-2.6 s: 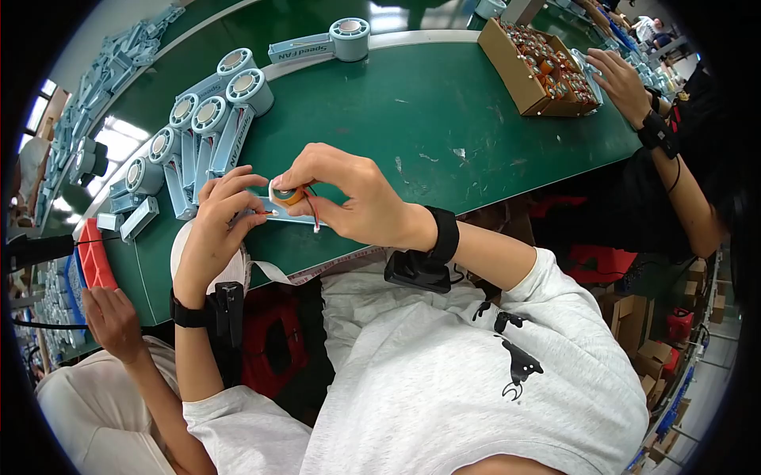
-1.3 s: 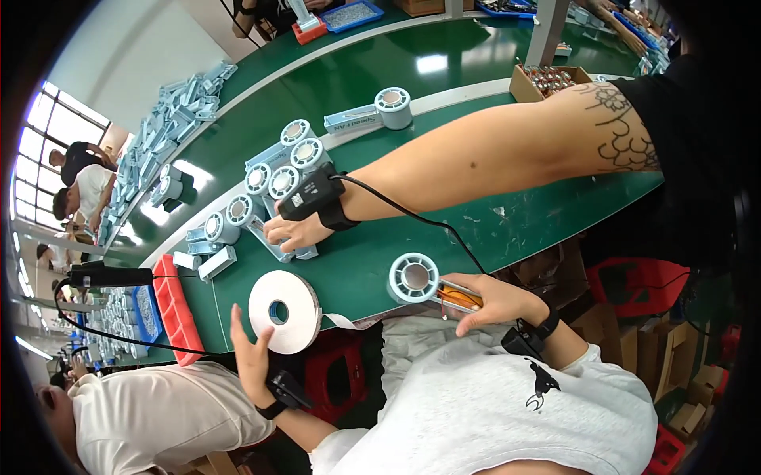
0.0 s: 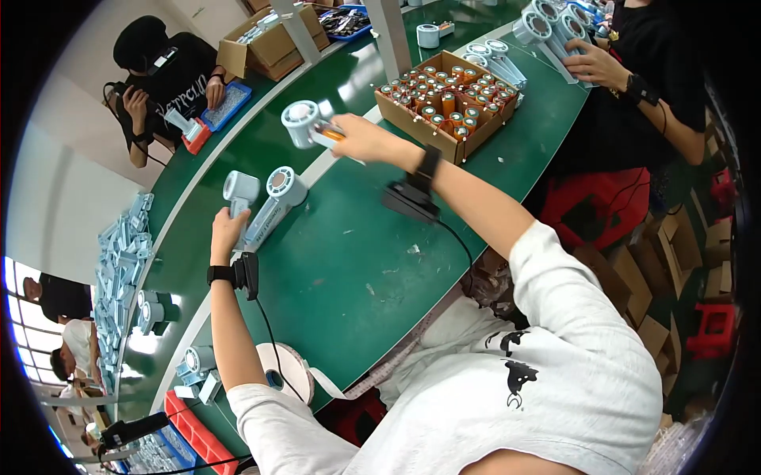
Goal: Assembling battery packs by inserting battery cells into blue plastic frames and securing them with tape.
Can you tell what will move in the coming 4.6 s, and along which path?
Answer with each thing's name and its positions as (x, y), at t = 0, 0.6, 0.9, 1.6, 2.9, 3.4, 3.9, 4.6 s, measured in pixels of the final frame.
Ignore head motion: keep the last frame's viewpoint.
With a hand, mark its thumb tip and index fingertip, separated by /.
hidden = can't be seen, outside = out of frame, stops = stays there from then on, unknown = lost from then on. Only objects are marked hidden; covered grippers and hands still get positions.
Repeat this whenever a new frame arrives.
light blue plastic fan frame: (312, 126) (462, 33) stops
orange battery cell: (332, 134) (331, 111) stops
light blue plastic fan frame: (274, 204) (362, 194) (374, 169) (371, 157) stops
light blue plastic fan frame: (239, 196) (324, 170) (339, 181) (355, 185) stops
light blue plastic fan frame: hidden (144, 306) (144, 306) (161, 275) (293, 252) (304, 254) stops
light blue plastic fan frame: hidden (143, 290) (143, 290) (159, 269) (295, 214) (295, 225) stops
bunch of orange battery cells: hidden hidden hidden hidden hidden hidden (437, 110) (474, 98)
left hand: (249, 211)/(237, 215) (341, 190)/(316, 187) (360, 208)/(334, 218) (193, 267)/(176, 257) (294, 218)/(265, 221) (303, 399)/(275, 378) (300, 361)/(266, 368) (314, 379)/(283, 383)
right hand: (342, 155)/(342, 141) (337, 170)/(343, 153) (355, 158)/(348, 136) (394, 222)/(381, 182) (411, 284)/(397, 264) (456, 122)/(457, 93) (423, 118)/(429, 100) (432, 50)/(444, 58)

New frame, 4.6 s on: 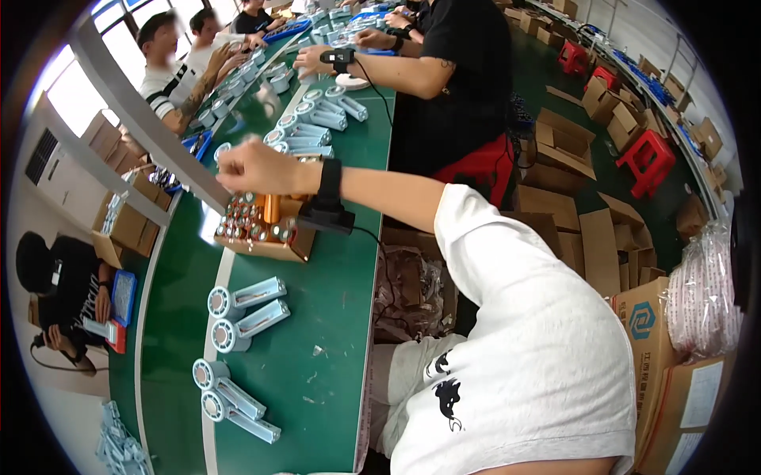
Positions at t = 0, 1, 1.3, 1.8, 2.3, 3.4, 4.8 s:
white tape roll: hidden hidden hidden outside outside (219, 449) outside
bunch of orange battery cells: (269, 207) (295, 281) stops
bunch of orange battery cells: hidden hidden hidden (233, 216) (290, 319) (286, 343) (286, 343)
orange battery cell: hidden hidden hidden hidden hidden (334, 394) (234, 415)
left hand: outside (295, 412)/(268, 425) (288, 429)/(264, 443) outside outside (271, 417)/(230, 434) outside
right hand: (222, 183)/(236, 181) (213, 243)/(216, 231) (217, 230)/(222, 223) (207, 203)/(210, 200) (239, 304)/(255, 300) (334, 414)/(329, 393) (240, 410)/(240, 406)

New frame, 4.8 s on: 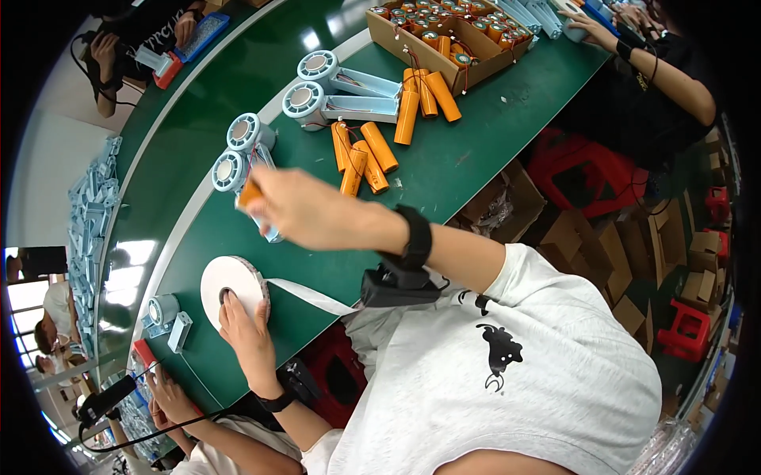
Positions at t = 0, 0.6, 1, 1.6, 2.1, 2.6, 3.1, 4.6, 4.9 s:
white tape roll: (234, 293) (229, 295) (229, 295) (229, 295) (229, 295) (241, 287) (245, 297) (260, 225) (279, 230)
light blue plastic fan frame: (239, 184) (297, 250) (307, 252) (297, 258) (158, 157) (198, 150) stops
orange battery cell: (251, 192) (351, 278) (334, 240) (325, 256) (170, 147) (209, 135) stops
orange battery cell: (353, 172) (353, 172) (353, 172) (353, 172) (354, 181) (375, 192) (395, 230) (334, 179) (330, 173)
left hand: (258, 306)/(233, 298) (305, 262)/(301, 252) (305, 261)/(300, 250) (294, 265)/(293, 235) (144, 178)/(135, 155) (250, 315)/(220, 289) (275, 315)/(241, 302) (317, 232)/(256, 228) (337, 253)/(285, 239)
right hand: (258, 193)/(261, 188) (375, 284)/(359, 266) (340, 260)/(326, 240) (324, 257)/(314, 246) (358, 184)/(362, 174) (384, 207)/(389, 201) (394, 240)/(386, 217) (320, 169)/(310, 159) (323, 136)/(310, 132)

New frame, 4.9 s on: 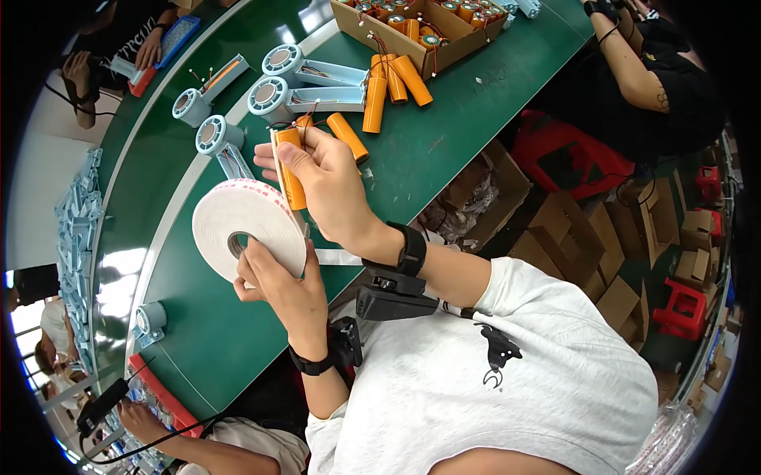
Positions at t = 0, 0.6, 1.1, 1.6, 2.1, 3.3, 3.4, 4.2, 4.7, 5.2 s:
white tape roll: (249, 232) (212, 298) (212, 298) (212, 298) (212, 298) (212, 298) (212, 298) (231, 301) (250, 313) (230, 272)
light blue plastic fan frame: (225, 147) (257, 208) (294, 222) (286, 230) (279, 230) (198, 108) (200, 104) (227, 77) stops
orange battery cell: (294, 169) (296, 258) (341, 227) (305, 226) (305, 230) (205, 90) (207, 88) (241, 55) stops
orange battery cell: (339, 156) (339, 156) (339, 156) (339, 156) (339, 156) (326, 184) (336, 202) (275, 274) (272, 289) (322, 251)
left hand: (311, 250)/(257, 240) (223, 266)/(222, 248) (286, 243)/(289, 228) (275, 232)/(270, 230) (277, 245)/(267, 227) (196, 125)/(176, 113) (201, 121)/(177, 105) (243, 328)/(223, 314) (249, 316)/(231, 314) (284, 289)/(220, 266)
right hand: (282, 132)/(271, 129) (326, 260)/(310, 250) (360, 248)/(338, 222) (319, 231)/(296, 215) (307, 229)/(293, 217) (328, 200)/(319, 182) (335, 202)/(317, 197) (282, 292)/(288, 271) (288, 291)/(285, 283) (322, 276)/(326, 265)

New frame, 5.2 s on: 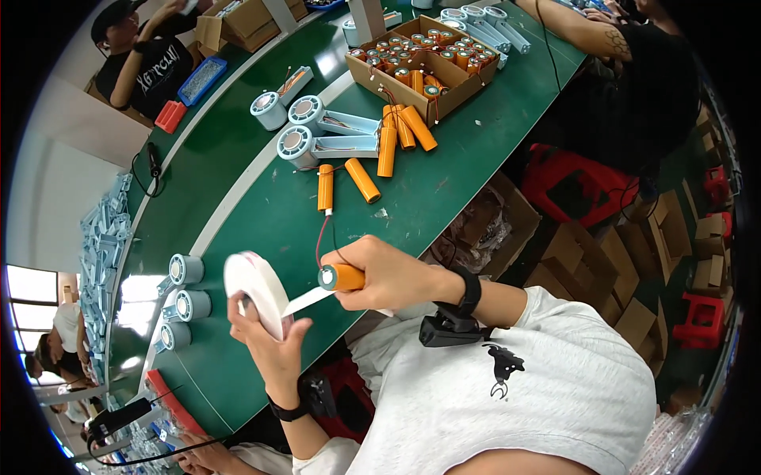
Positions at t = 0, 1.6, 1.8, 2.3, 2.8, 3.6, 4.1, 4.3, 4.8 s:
white tape roll: (258, 296) (252, 314) (252, 299) (249, 331) stops
light blue plastic fan frame: (320, 147) (312, 146) (308, 149) (296, 157) (334, 286) (324, 282) (341, 273) (344, 277) (349, 281)
orange battery cell: (341, 278) (330, 144) (326, 153) (297, 124) (395, 256) (350, 278) (386, 249) (384, 265) (366, 257)
left hand: (306, 314)/(249, 290) (271, 324)/(237, 304) (250, 277)/(228, 246) (262, 372)/(234, 324) (328, 309)/(312, 272) (314, 279)/(313, 278) (320, 285)/(324, 278) (319, 281)/(321, 274) (315, 273)/(315, 268)
right hand: (341, 299)/(345, 289) (337, 151)/(340, 135) (339, 162)/(337, 144) (300, 139)/(307, 125) (372, 283)/(354, 252) (351, 284)/(332, 281) (380, 258)/(382, 242) (384, 273)/(383, 258) (371, 269)/(358, 252)

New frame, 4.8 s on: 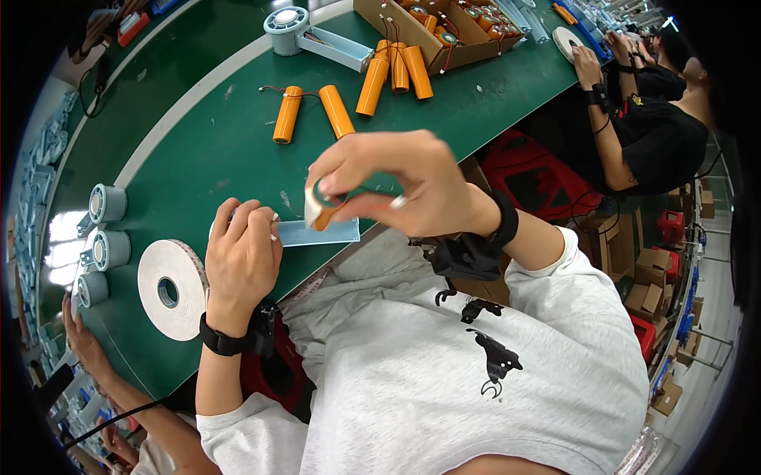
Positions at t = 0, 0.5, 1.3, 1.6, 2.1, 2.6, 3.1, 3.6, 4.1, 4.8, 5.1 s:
white tape roll: (172, 290) (172, 290) (172, 290) (172, 290) (172, 290) (172, 290) (172, 290) (172, 290) (171, 291) (147, 227) (137, 208)
light blue plastic fan frame: (297, 233) (290, 233) (273, 237) (269, 238) (281, 248) (279, 239) (236, 190) (169, 67) stops
orange battery cell: (325, 207) (330, 224) (302, 235) (307, 243) (319, 260) (310, 240) (253, 197) (188, 49) stops
orange battery cell: (337, 112) (337, 112) (337, 112) (337, 112) (337, 112) (337, 112) (337, 112) (298, 123) (303, 224) (311, 128) (297, 236)
left hand: (260, 219)/(262, 212) (264, 221)/(264, 217) (248, 215)/(250, 213) (248, 208)/(250, 207) (253, 213)/(255, 207) (241, 216)/(247, 215) (192, 161)/(205, 136) (131, 86)/(121, 69) (217, 319)/(171, 296) (218, 238)/(150, 231) (206, 217)/(139, 216)
right hand: (342, 224)/(335, 199) (331, 222)/(320, 213) (298, 237)/(286, 232) (291, 237)/(290, 229) (325, 252)/(332, 240) (305, 242)/(279, 231) (263, 194)/(244, 185) (314, 130)/(319, 106) (274, 212)/(264, 214) (306, 158)/(302, 131) (302, 251)/(300, 221)

